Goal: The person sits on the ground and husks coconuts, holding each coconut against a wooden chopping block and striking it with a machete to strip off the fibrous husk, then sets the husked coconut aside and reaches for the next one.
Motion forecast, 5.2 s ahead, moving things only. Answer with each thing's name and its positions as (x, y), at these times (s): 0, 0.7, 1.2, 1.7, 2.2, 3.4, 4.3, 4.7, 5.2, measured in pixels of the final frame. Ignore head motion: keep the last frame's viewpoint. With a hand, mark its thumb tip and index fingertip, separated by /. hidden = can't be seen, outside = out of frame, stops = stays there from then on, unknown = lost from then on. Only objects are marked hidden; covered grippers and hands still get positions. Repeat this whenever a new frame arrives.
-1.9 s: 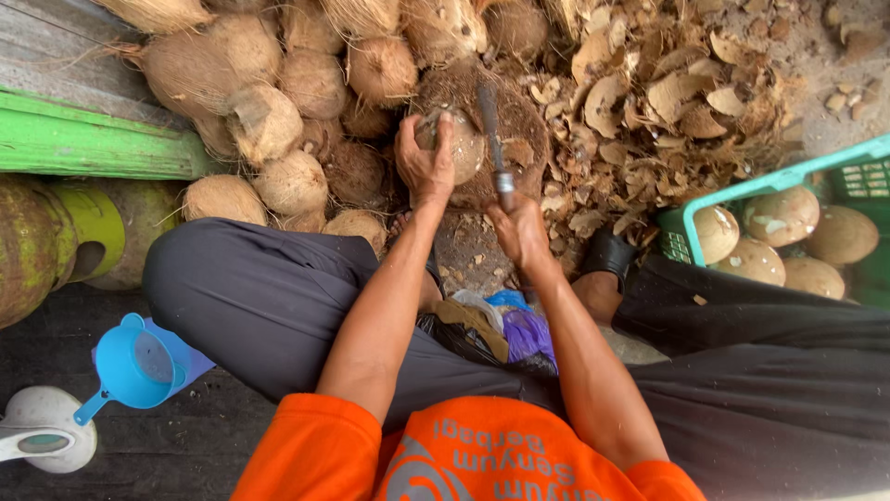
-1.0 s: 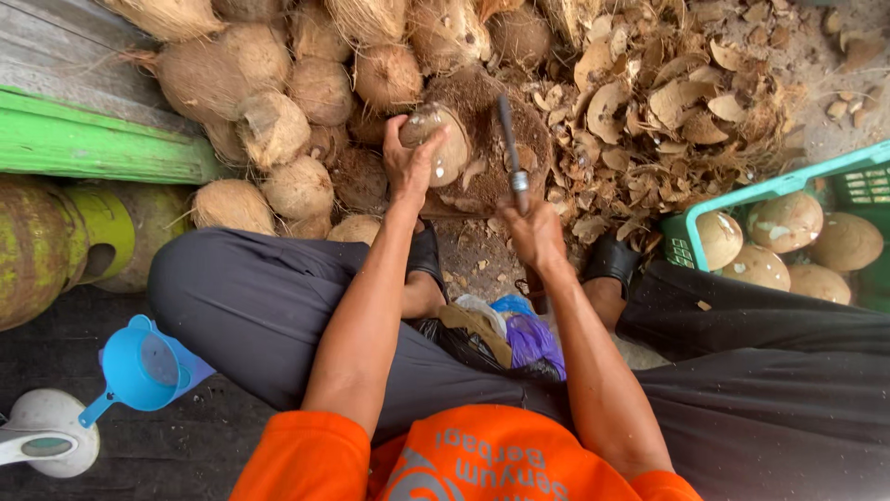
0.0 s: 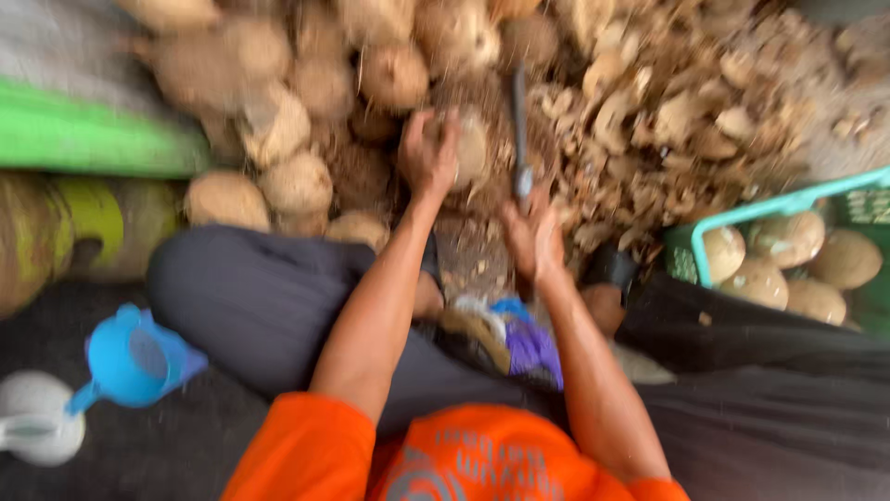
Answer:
machete with wooden handle: (523, 174) (502, 190) (504, 188) (509, 196) (504, 200) (527, 191) (524, 195) (526, 196) (514, 206)
smooth pale coconut: (453, 147) (453, 161) (452, 159) (452, 161) (451, 159) (475, 152) (470, 163) stops
left hand: (452, 122)/(437, 120) (451, 126)/(438, 135) (451, 125)/(439, 131) (448, 128)/(432, 121) (447, 130)/(437, 130) (480, 123)/(466, 116) (459, 129)/(448, 136) (477, 122)/(452, 135) (474, 126)/(445, 130)
right hand: (499, 211)/(510, 223) (484, 211)/(498, 237) (487, 218)/(506, 238) (488, 219)/(502, 241) (487, 224)/(499, 246) (510, 213)/(518, 228) (509, 216)/(509, 227) (508, 217)/(514, 231) (497, 225)/(510, 247)

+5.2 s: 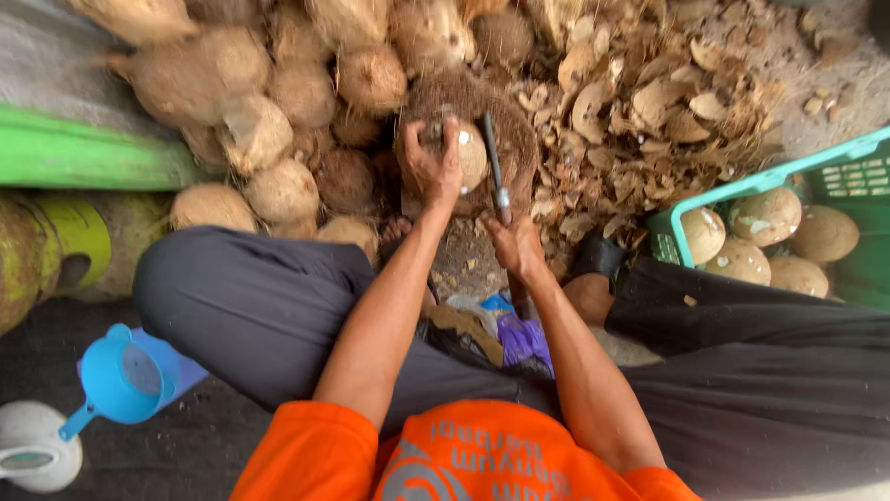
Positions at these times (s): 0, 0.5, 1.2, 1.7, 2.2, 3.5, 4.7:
machete with wooden handle: (501, 198) (505, 199) (531, 170) (543, 159) (512, 183) (497, 189) (508, 181)
left hand: (456, 120)/(428, 127) (449, 127)/(426, 137) (447, 117)/(430, 115) (450, 115)/(447, 137) (457, 120)/(450, 141) (452, 118)/(441, 126) (435, 119)/(430, 137)
right hand: (485, 218)/(499, 239) (487, 219)/(484, 229) (508, 193)/(516, 200) (514, 191)/(516, 206) (498, 196)/(501, 213) (487, 212)/(495, 233) (488, 201)/(504, 225)

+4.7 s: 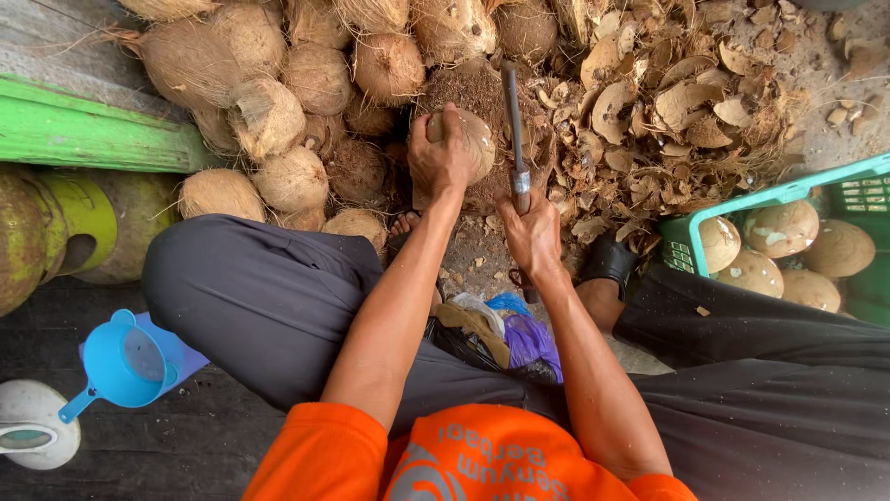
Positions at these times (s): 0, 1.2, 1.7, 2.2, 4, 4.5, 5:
machete with wooden handle: (520, 175) (510, 185) (521, 182) (582, 170) (618, 151) (650, 162) (609, 140)
smooth pale coconut: (460, 146) (455, 142) (455, 144) (526, 128) hidden hidden hidden
left hand: (449, 108)/(442, 126) (463, 108)/(422, 108) (473, 137)/(445, 107) (531, 116)/(513, 99) (419, 28)/outside (494, 150)/(459, 91) (474, 106)/(459, 112)
right hand: (499, 195)/(514, 220) (500, 209)/(500, 221) (514, 198)/(521, 212) (550, 181)/(549, 196) (582, 176)/(591, 198) (612, 181)/(619, 189) (569, 173)/(578, 189)

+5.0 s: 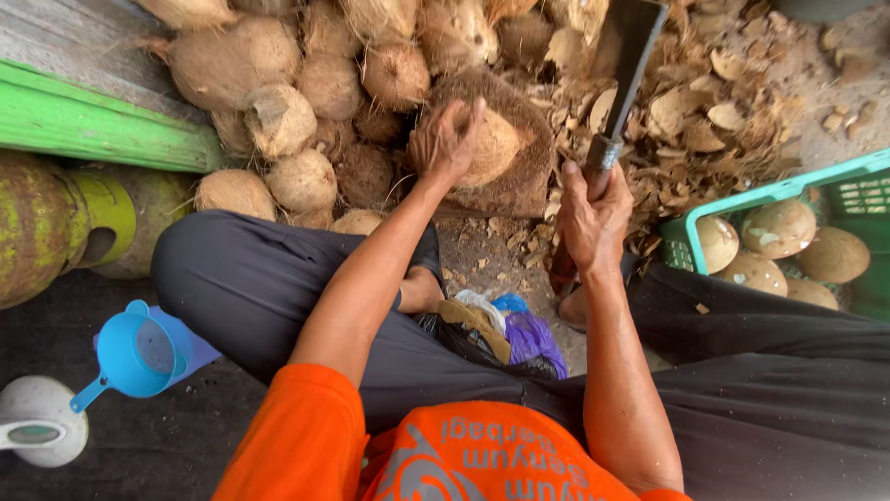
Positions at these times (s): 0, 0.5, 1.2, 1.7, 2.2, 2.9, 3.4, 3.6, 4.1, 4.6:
machete with wooden handle: (606, 142) (618, 148) (559, 170) (521, 194) (552, 161) (600, 140) (666, 153) (540, 183) (549, 181) (527, 198)
fibrous pointed coconut: (477, 146) (478, 152) (476, 153) (466, 159) (459, 162) (488, 153) (491, 154) (484, 154) stops
left hand: (478, 113)/(463, 120) (476, 117)/(464, 130) (476, 123)/(460, 124) (488, 134)/(440, 115) (473, 136)/(442, 111) (488, 118)/(461, 135) (488, 117)/(472, 135) (489, 117)/(474, 135) (474, 109)/(469, 136) (472, 111)/(443, 130)
right hand: (568, 174)/(576, 190) (554, 184)/(555, 202) (534, 201)/(531, 208) (503, 218)/(511, 237) (524, 184)/(535, 202) (561, 175)/(568, 190) (590, 182)/(591, 210) (520, 207)/(527, 223) (528, 203)/(536, 224) (510, 223)/(518, 237)

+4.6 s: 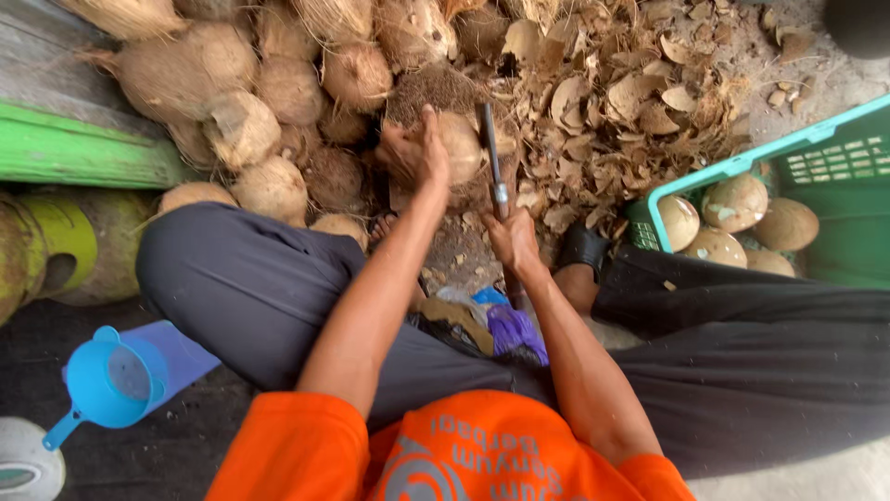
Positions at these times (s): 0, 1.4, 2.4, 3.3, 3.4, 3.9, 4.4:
machete with wooden handle: (498, 189) (544, 146) (537, 158) stops
strip of coconut husk: hidden hidden (461, 154) (453, 180) (459, 176) (456, 179) (467, 192)
left hand: (437, 106)/(410, 127) (438, 125)/(404, 111) (449, 130)/(424, 114) (462, 139)/(443, 124) (462, 138)/(434, 120) (462, 145)/(426, 114) (474, 156)/(444, 116)
right hand: (484, 215)/(493, 229) (526, 167)/(535, 178) (443, 194)/(447, 192) (447, 211)/(453, 218) (449, 207)/(454, 223) (439, 206)/(451, 224) (461, 223)/(464, 240)

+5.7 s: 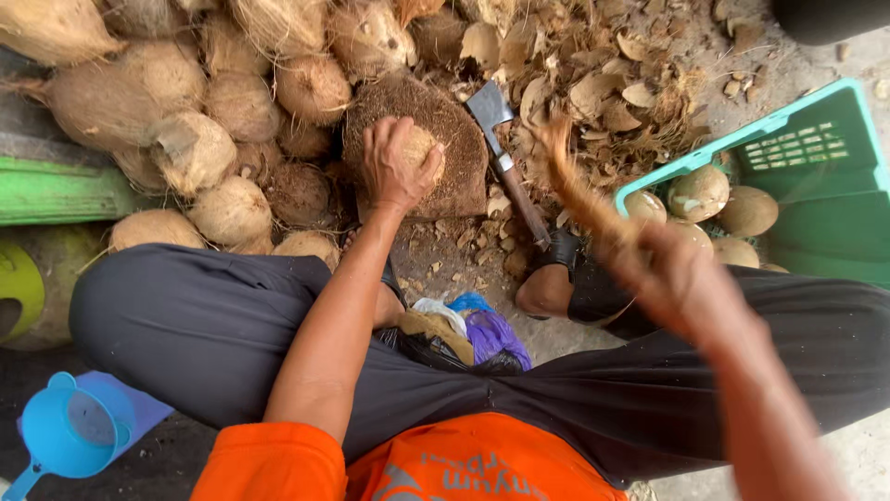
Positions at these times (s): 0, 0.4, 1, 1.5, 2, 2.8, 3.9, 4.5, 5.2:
machete with wooden handle: (505, 161) (505, 161) (505, 160) (538, 124) (500, 168) (480, 176) (473, 182) (503, 166) (470, 184)
left hand: (439, 146)/(413, 125) (438, 142)/(410, 126) (436, 151)/(407, 124) (425, 120)/(401, 116) (405, 104)/(405, 128) (407, 116)/(410, 127) stops

